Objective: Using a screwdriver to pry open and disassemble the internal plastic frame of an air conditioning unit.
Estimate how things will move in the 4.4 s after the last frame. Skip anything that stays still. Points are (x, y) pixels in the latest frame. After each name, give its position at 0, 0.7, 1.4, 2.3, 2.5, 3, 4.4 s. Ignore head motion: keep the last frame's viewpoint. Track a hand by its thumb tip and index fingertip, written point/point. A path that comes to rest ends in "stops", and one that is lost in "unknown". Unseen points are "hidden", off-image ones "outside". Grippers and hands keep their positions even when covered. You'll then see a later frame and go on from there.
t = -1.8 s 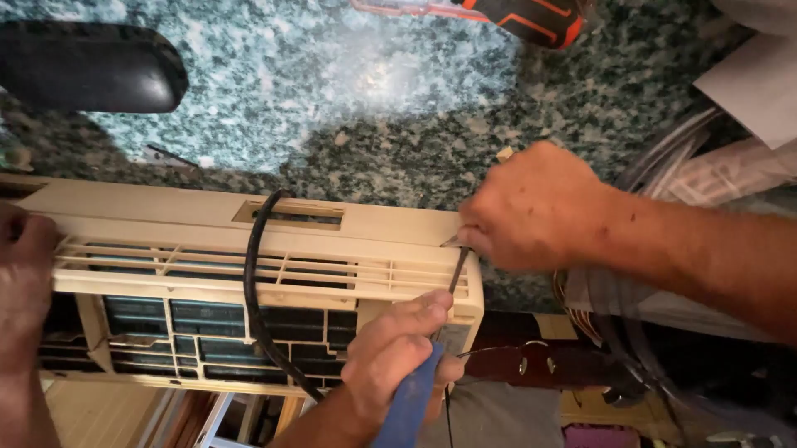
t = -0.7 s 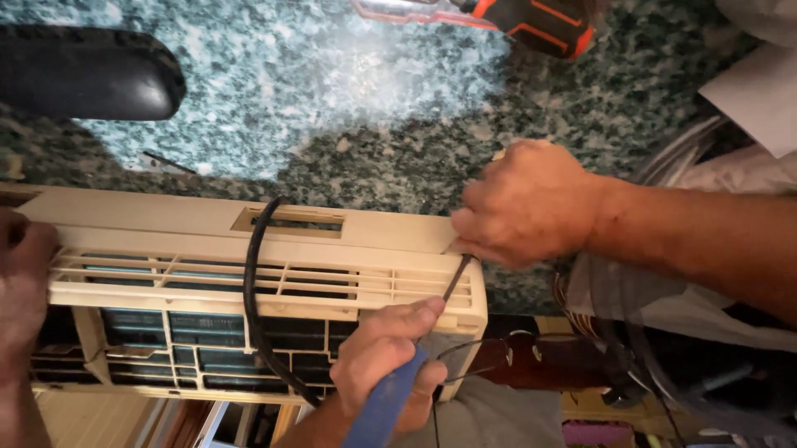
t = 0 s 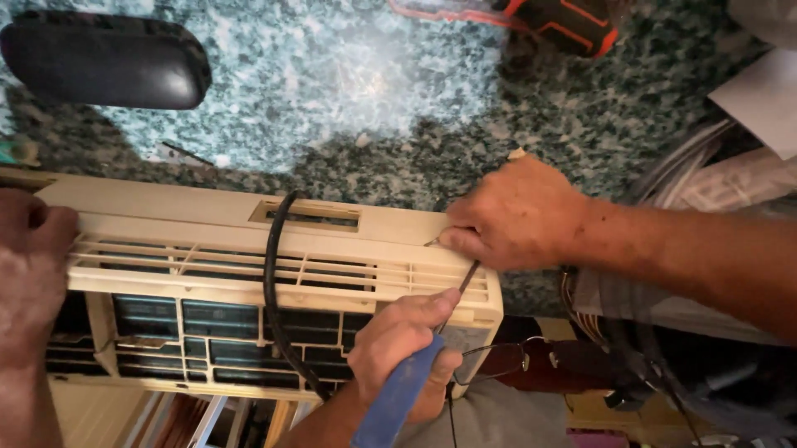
cream plastic air conditioner unit: (243, 289) (243, 289) (243, 289) (243, 289) (243, 289) (182, 292) (171, 347)
blue-handled screwdriver: (421, 361) (418, 353) (416, 353) (504, 274) (637, 289) (598, 365) outside
left hand: (453, 363)/(426, 328) (446, 360)/(417, 323) (446, 357)/(419, 324) (497, 249)/(488, 222) (552, 255)/(552, 237) (410, 184)/(384, 158) (432, 251)/(394, 176)
right hand: (443, 236)/(488, 233) (444, 240)/(482, 241) (441, 237)/(487, 240) (437, 308)/(449, 247) (570, 283)/(608, 257) (572, 359)/(579, 342) outside/(567, 437)

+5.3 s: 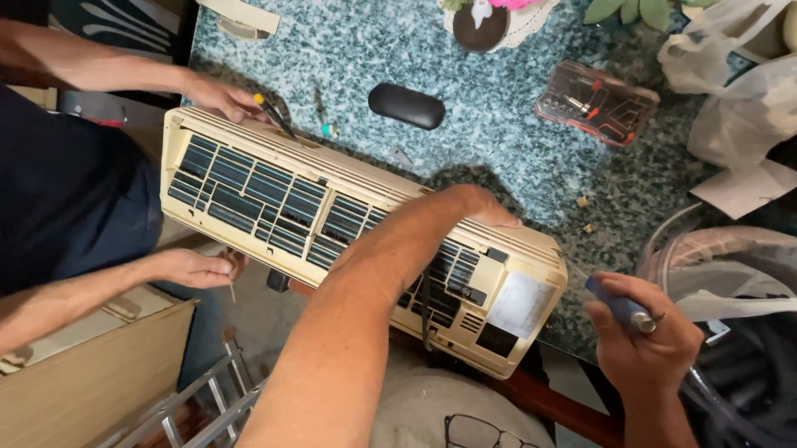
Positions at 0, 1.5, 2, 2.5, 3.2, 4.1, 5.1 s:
cream plastic air conditioner unit: (355, 236) (380, 279) (367, 288) (351, 301) (274, 238) (278, 249) (286, 279)
blue-handled screwdriver: (608, 296) (590, 343) outside outside (542, 419) (472, 434) (505, 426)
thin metal pry tool: hidden (602, 352) outside outside hidden hidden (543, 440)
left hand: (525, 227)/(497, 207) (511, 265)/(472, 253) unknown
right hand: (590, 300)/(608, 283) (555, 363)/(601, 329) outside outside (510, 403)/(526, 390) (443, 427)/(458, 431) outside/(516, 391)

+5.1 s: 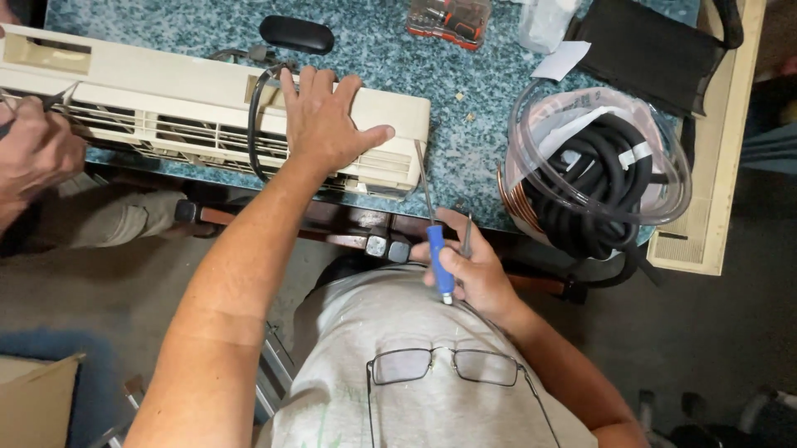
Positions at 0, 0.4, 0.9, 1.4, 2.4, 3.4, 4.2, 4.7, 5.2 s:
cream plastic air conditioner unit: (199, 115) (209, 112) (225, 110) (228, 109) (236, 104) (227, 98) (219, 107) (217, 111) (217, 114)
blue-handled screwdriver: (436, 239) (470, 224) (492, 201) (491, 200) (496, 184) (492, 184) (460, 214) (452, 219) (450, 219)
thin metal pry tool: (467, 236) (498, 226) (519, 199) (517, 197) (520, 173) (519, 174) (488, 213) (477, 220) (475, 219)
left hand: (391, 131)/(356, 97) (393, 133)/(360, 98) (396, 130)/(361, 95) (397, 132)/(359, 97) (389, 110)/(359, 92) (390, 110)/(358, 94) (381, 117)/(358, 88) stops
right hand: (442, 253)/(439, 215) (476, 229)/(466, 212) (500, 201)/(485, 193) (497, 204)/(479, 194) (503, 184)/(484, 176) (499, 185)/(481, 175) (461, 217)/(453, 204) (453, 219)/(444, 207) (450, 218)/(444, 204)

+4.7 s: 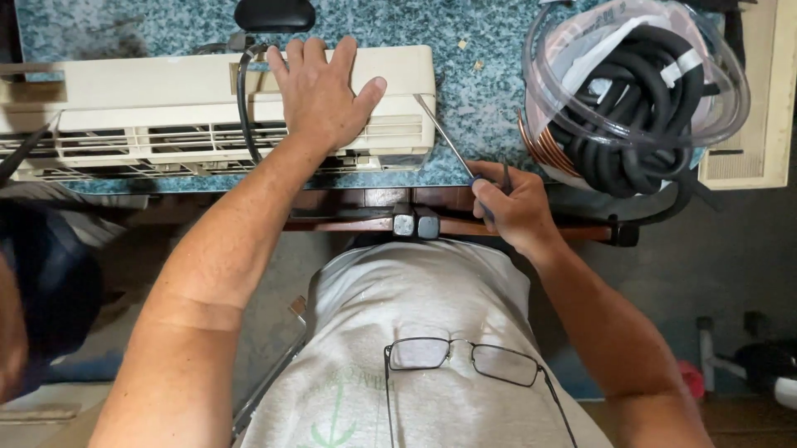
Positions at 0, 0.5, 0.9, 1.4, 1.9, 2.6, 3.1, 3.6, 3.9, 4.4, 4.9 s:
cream plastic air conditioner unit: (205, 115) (207, 117) (210, 116) (212, 117) (212, 117) (210, 117) (213, 117) (208, 119) (199, 112) (161, 110) (229, 163)
blue-handled screwdriver: (477, 182) (476, 182) (465, 185) (476, 176) (496, 150) (502, 91) (487, 72) (468, 49) (459, 82) (476, 65) (483, 141)
thin metal pry tool: (506, 178) (503, 177) (493, 178) (503, 154) (509, 101) (477, 31) (461, 3) outside (486, 37) (513, 13) (459, 74)
left hand: (381, 81)/(351, 56) (379, 80)/(351, 61) (387, 87)/(353, 46) (395, 94)/(354, 42) (395, 98)/(355, 35) (396, 99)/(357, 33) (399, 104)/(360, 36) (392, 107)/(355, 39) (392, 111)/(390, 73) (470, 89)/(460, 95) (476, 120)/(500, 60)
right hand: (478, 182)/(466, 170) (475, 182)/(466, 167) (467, 183)/(461, 165) (480, 174)/(463, 160) (491, 137)/(476, 131) (488, 72)/(477, 85) unknown

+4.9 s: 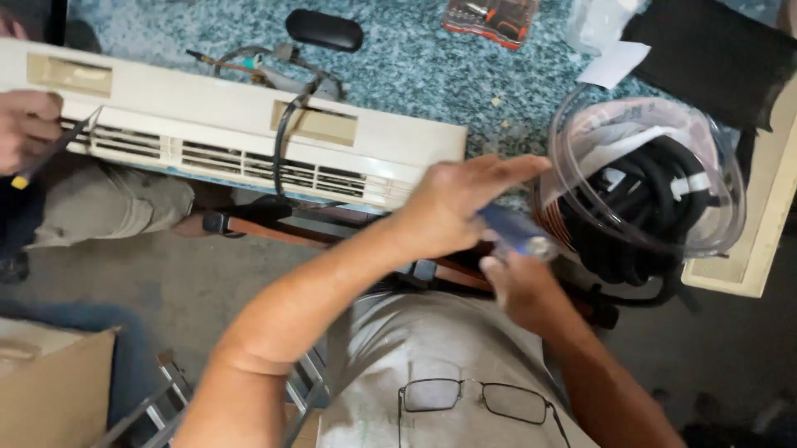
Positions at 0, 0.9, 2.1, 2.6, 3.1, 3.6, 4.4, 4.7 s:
blue-handled screwdriver: (504, 227) (529, 176) (542, 165) (545, 158) (563, 162) (550, 162) (530, 231) (472, 248)
thin metal pry tool: (498, 168) (433, 189) (433, 176) (434, 174) (431, 174) (436, 173) hidden hidden
left hand: (501, 202)/(538, 164) (510, 203)/(497, 192) (522, 202)/(502, 196) (521, 194)/(494, 199) (534, 189)/(506, 193) (533, 200)/(528, 164) (536, 225)/(531, 210) unknown
right hand: (471, 258)/(479, 271) (448, 216)/(439, 202) (445, 209)/(441, 178) (442, 197)/(437, 196) (453, 211)/(437, 207) (457, 200)/(446, 205) (454, 204)/(446, 195) (454, 197)/(446, 183)

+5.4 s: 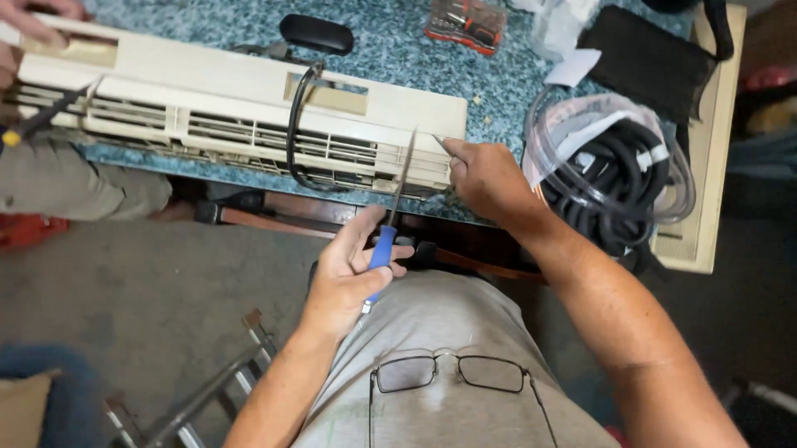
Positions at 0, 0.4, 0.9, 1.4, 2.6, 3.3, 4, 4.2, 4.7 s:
blue-handled screwdriver: (386, 239) (400, 243) (419, 236) (414, 215) (421, 199) (411, 211) (409, 231) (408, 236) (404, 229)
thin metal pry tool: (441, 143) (438, 139) (439, 139) (438, 141) (440, 139) (452, 145) (434, 141) (433, 147) (427, 131)
left hand: (392, 270)/(381, 215) (406, 256)/(383, 212) (426, 248)/(415, 206) (422, 225)/(423, 192) (427, 238)/(420, 194) (417, 221)/(406, 195) (411, 210)/(428, 206) (411, 210)/(429, 208) (407, 201)/(423, 199)
right hand: (458, 159)/(442, 146) (456, 152)/(448, 159) (455, 153)/(445, 153) (452, 154)/(441, 151) (451, 160)/(445, 155) (472, 169)/(456, 150) (443, 156)/(439, 144) (439, 167)/(440, 159) (438, 151)/(431, 140)

